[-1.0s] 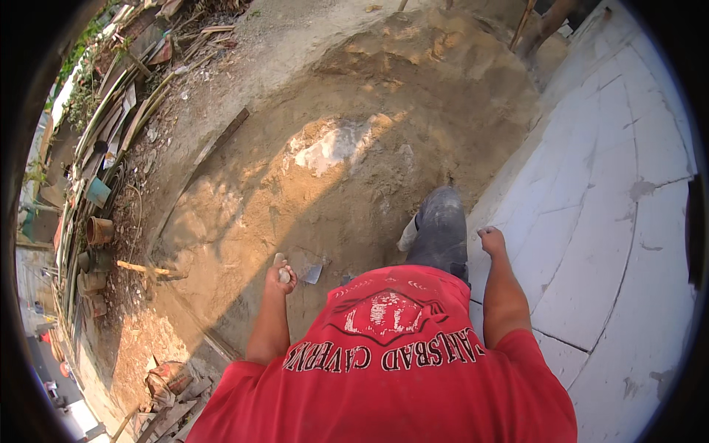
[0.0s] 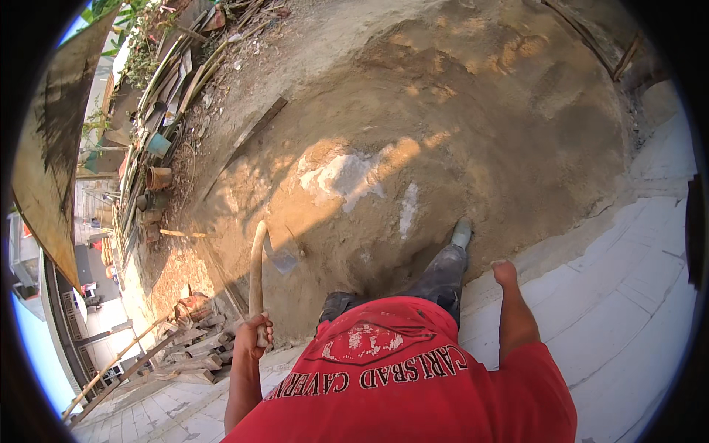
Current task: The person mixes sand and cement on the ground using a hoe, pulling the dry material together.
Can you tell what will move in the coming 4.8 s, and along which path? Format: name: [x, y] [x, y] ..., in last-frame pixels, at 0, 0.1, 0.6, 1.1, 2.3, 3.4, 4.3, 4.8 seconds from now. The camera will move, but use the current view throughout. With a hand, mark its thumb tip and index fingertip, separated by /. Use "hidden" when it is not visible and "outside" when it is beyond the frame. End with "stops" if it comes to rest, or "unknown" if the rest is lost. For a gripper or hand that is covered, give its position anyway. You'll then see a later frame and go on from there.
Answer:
hoe with wooden handle: [257, 264] [269, 238] [453, 135] [481, 110] [464, 107] hidden hidden [391, 44]
left hand: [263, 313]/[265, 317] [277, 312]/[278, 316] [456, 195]/[453, 209] [392, 365]/[382, 374] [508, 404]/[482, 419] [475, 265]/[475, 267] [503, 279]/[500, 278] [351, 137]/[354, 144]
right hand: [490, 265]/[493, 267] [473, 246]/[475, 247] [435, 152]/[436, 160] [494, 112]/[497, 116] [479, 97]/[484, 94] [539, 109]/[537, 110] [530, 89]/[533, 91] [419, 29]/[421, 27]

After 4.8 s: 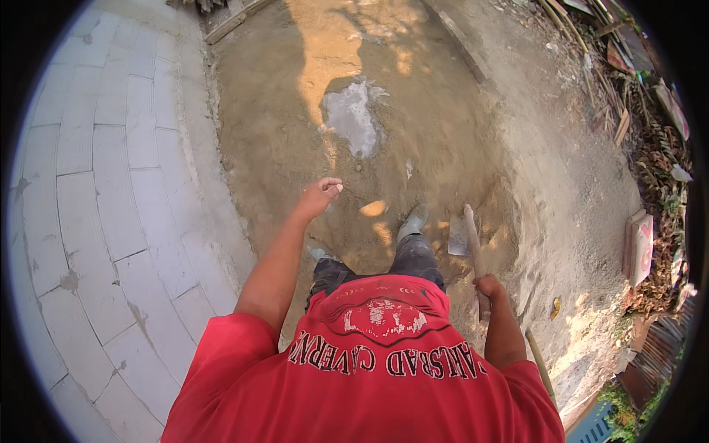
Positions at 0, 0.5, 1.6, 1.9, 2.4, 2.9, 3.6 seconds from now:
hoe with wooden handle: [474, 243] [476, 202] hidden hidden hidden [503, 160] [510, 144]
left hand: [341, 185]/[339, 182] [289, 286]/[291, 285] [297, 227]/[300, 227] [346, 222]/[348, 221] [313, 292]/[315, 293] [398, 105]/[395, 110] [366, 170]/[364, 176]
right hand: [475, 280]/[478, 283] [495, 234]/[499, 236] [483, 314]/[488, 315] [493, 318]/[497, 319] [515, 235]/[518, 239] [512, 194]/[515, 202] [517, 175]/[519, 180]

